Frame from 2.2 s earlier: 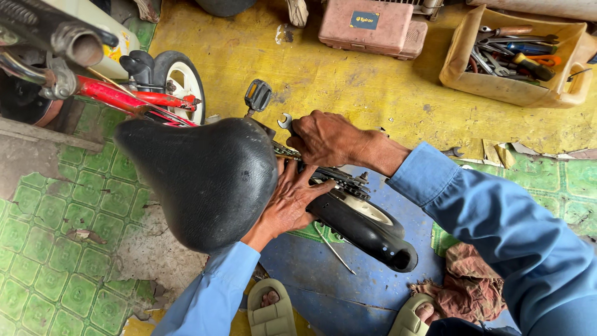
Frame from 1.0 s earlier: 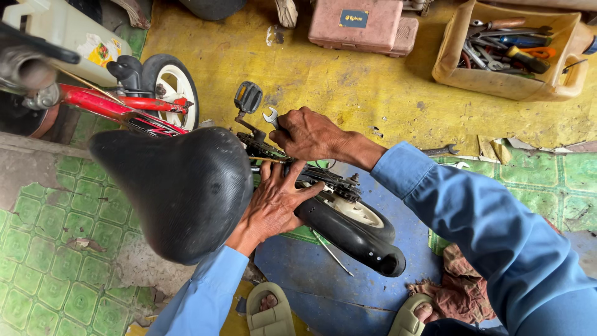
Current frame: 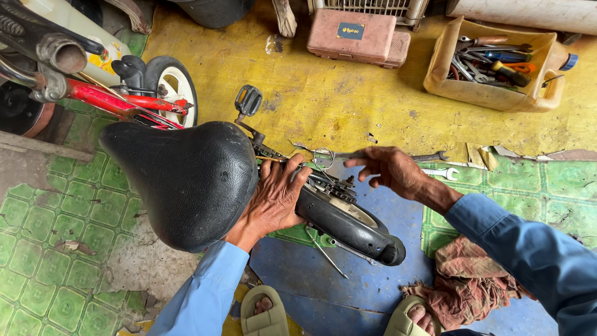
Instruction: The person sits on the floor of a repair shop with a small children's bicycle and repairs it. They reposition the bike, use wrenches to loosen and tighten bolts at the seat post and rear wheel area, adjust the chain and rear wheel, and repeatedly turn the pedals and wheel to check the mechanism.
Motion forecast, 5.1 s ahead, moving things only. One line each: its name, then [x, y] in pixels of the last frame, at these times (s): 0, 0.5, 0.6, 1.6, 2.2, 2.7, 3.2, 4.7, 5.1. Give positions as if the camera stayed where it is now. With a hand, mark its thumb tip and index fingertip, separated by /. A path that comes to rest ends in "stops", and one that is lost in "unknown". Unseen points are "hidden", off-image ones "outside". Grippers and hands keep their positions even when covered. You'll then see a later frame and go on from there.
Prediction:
small open-ended wrench: [349, 156] [330, 171] [327, 172] [324, 171] [321, 171] [325, 166] [323, 170] [323, 161] [320, 160]
left hand: [303, 219]/[308, 168] [305, 217]/[309, 166] [305, 218]/[309, 166] [304, 214]/[315, 164] [305, 215]/[308, 154] [309, 216]/[310, 155] [303, 221]/[304, 165] stops
right hand: [370, 149]/[353, 158] [345, 173]/[336, 171] [343, 174]/[336, 172] [336, 175]/[328, 173] [331, 177]/[325, 183] [338, 170]/[331, 175] [343, 173]/[332, 174] [337, 155]/[336, 162] [334, 155]/[329, 161]

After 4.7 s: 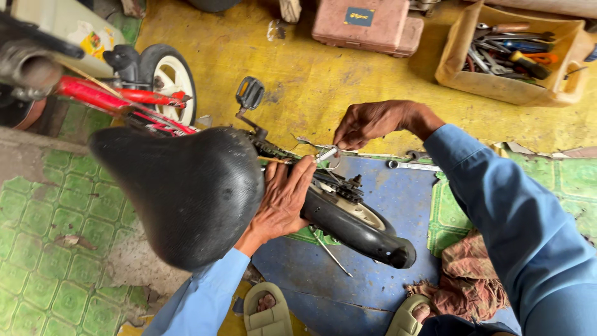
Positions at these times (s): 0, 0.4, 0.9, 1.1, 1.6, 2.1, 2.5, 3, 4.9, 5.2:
red children's bicycle: [211, 163] [205, 163] [206, 164] [220, 153] [270, 128] [260, 125] [266, 130] [259, 130] hidden hidden
small open-ended wrench: [326, 155] [324, 154] [380, 180] [399, 189] hidden hidden hidden hidden hidden hidden
U-shaped wire fender stay: [329, 252] [329, 252] [329, 252] [329, 252] [329, 252] [329, 252] [329, 252] [329, 252] [329, 252] [313, 246]
left hand: [310, 220]/[311, 161] [302, 221]/[311, 161] [303, 219]/[310, 164] [311, 211]/[314, 157] [345, 189]/[356, 139] [115, 70]/[90, 47] [112, 1]/[98, 1] [74, 21]/[66, 9] unknown
right hand: [341, 149]/[340, 156] [338, 149]/[333, 155] [396, 161]/[391, 167] [401, 170]/[398, 164] [285, 114]/[319, 52] [303, 105]/[331, 46] [308, 113]/[341, 52] [295, 112]/[323, 49] [337, 239]/[352, 197] [341, 241]/[351, 200]

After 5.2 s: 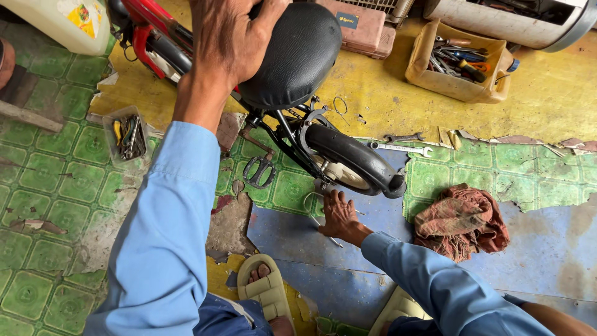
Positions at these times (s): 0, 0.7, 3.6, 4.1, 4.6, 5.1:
U-shaped wire fender stay: [313, 209] [436, 163] [383, 181] [377, 183] [376, 184] hidden
right hand: [319, 230]/[327, 193] [424, 189]/[453, 83] [378, 191]/[392, 162] [375, 193]/[392, 167] [369, 191]/[387, 164] [352, 189]/[366, 171]

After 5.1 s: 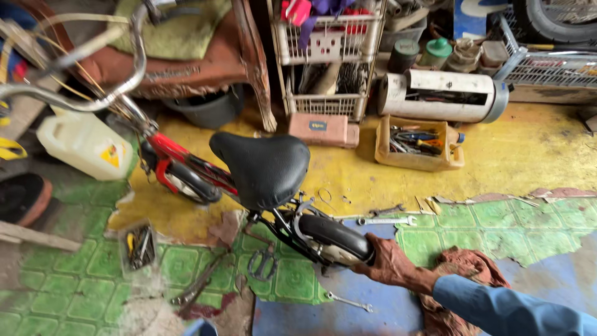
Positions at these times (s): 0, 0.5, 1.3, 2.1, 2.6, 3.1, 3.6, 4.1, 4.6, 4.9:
red children's bicycle: [252, 196] [251, 195] [246, 219] [239, 217] [250, 221] [258, 221] [268, 217] [267, 215] stops
U-shaped wire fender stay: hidden hidden [361, 280] [356, 255] [357, 254] [365, 248] [391, 280] [401, 294] stops
left hand: outside/[438, 292] outside/[387, 256] [272, 213]/[255, 165] [243, 228]/[228, 175] [259, 221]/[242, 173] [267, 211]/[249, 166] [264, 210]/[245, 166] [261, 208]/[244, 163] [258, 210]/[241, 163] [254, 215]/[238, 167]
right hand: [356, 268]/[366, 246] [351, 266]/[363, 245] [340, 307]/[351, 261] [337, 317]/[345, 268] [346, 311]/[350, 261] [354, 301]/[364, 260] [383, 279]/[394, 296] [321, 228]/[330, 238] [322, 234]/[320, 238] [316, 236]/[320, 242]

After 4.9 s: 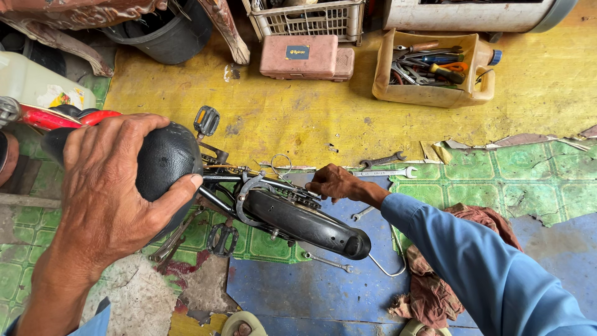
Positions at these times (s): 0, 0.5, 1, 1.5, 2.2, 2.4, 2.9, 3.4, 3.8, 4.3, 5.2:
red children's bicycle: [205, 182] [205, 185] [205, 185] [205, 186] [181, 186] [179, 182] [185, 181] [177, 182] [175, 185] [189, 195] [187, 182]
left hand: [194, 182]/[162, 123] [195, 183]/[164, 126] [196, 185]/[163, 128] [197, 184]/[167, 126] [242, 188]/[228, 175] [238, 182]/[226, 182] [242, 177]/[231, 179] [235, 175]/[223, 179] [234, 176]/[222, 181] [248, 190]/[235, 194] [243, 176]/[233, 177]

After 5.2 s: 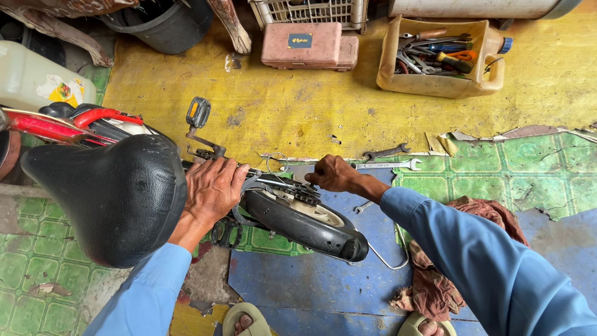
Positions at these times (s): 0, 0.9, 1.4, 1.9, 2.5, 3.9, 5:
red children's bicycle: [188, 174] [187, 177] [184, 175] [176, 170] [183, 173] stops
U-shaped wire fender stay: [390, 248] [390, 248] [381, 230] [377, 212] [361, 174] [353, 184] [333, 207]
left hand: [245, 168]/[235, 169] [244, 169]/[234, 169] [242, 167]/[231, 169] [234, 167]/[223, 171] [241, 166]/[229, 169] [242, 166]/[229, 170] [244, 166]/[233, 165]
right hand: [308, 177]/[318, 183] [366, 204]/[372, 192] [385, 257]/[386, 249] [377, 242]/[386, 239] [387, 181]/[395, 176] [384, 175]/[383, 185] [365, 205]/[361, 207]

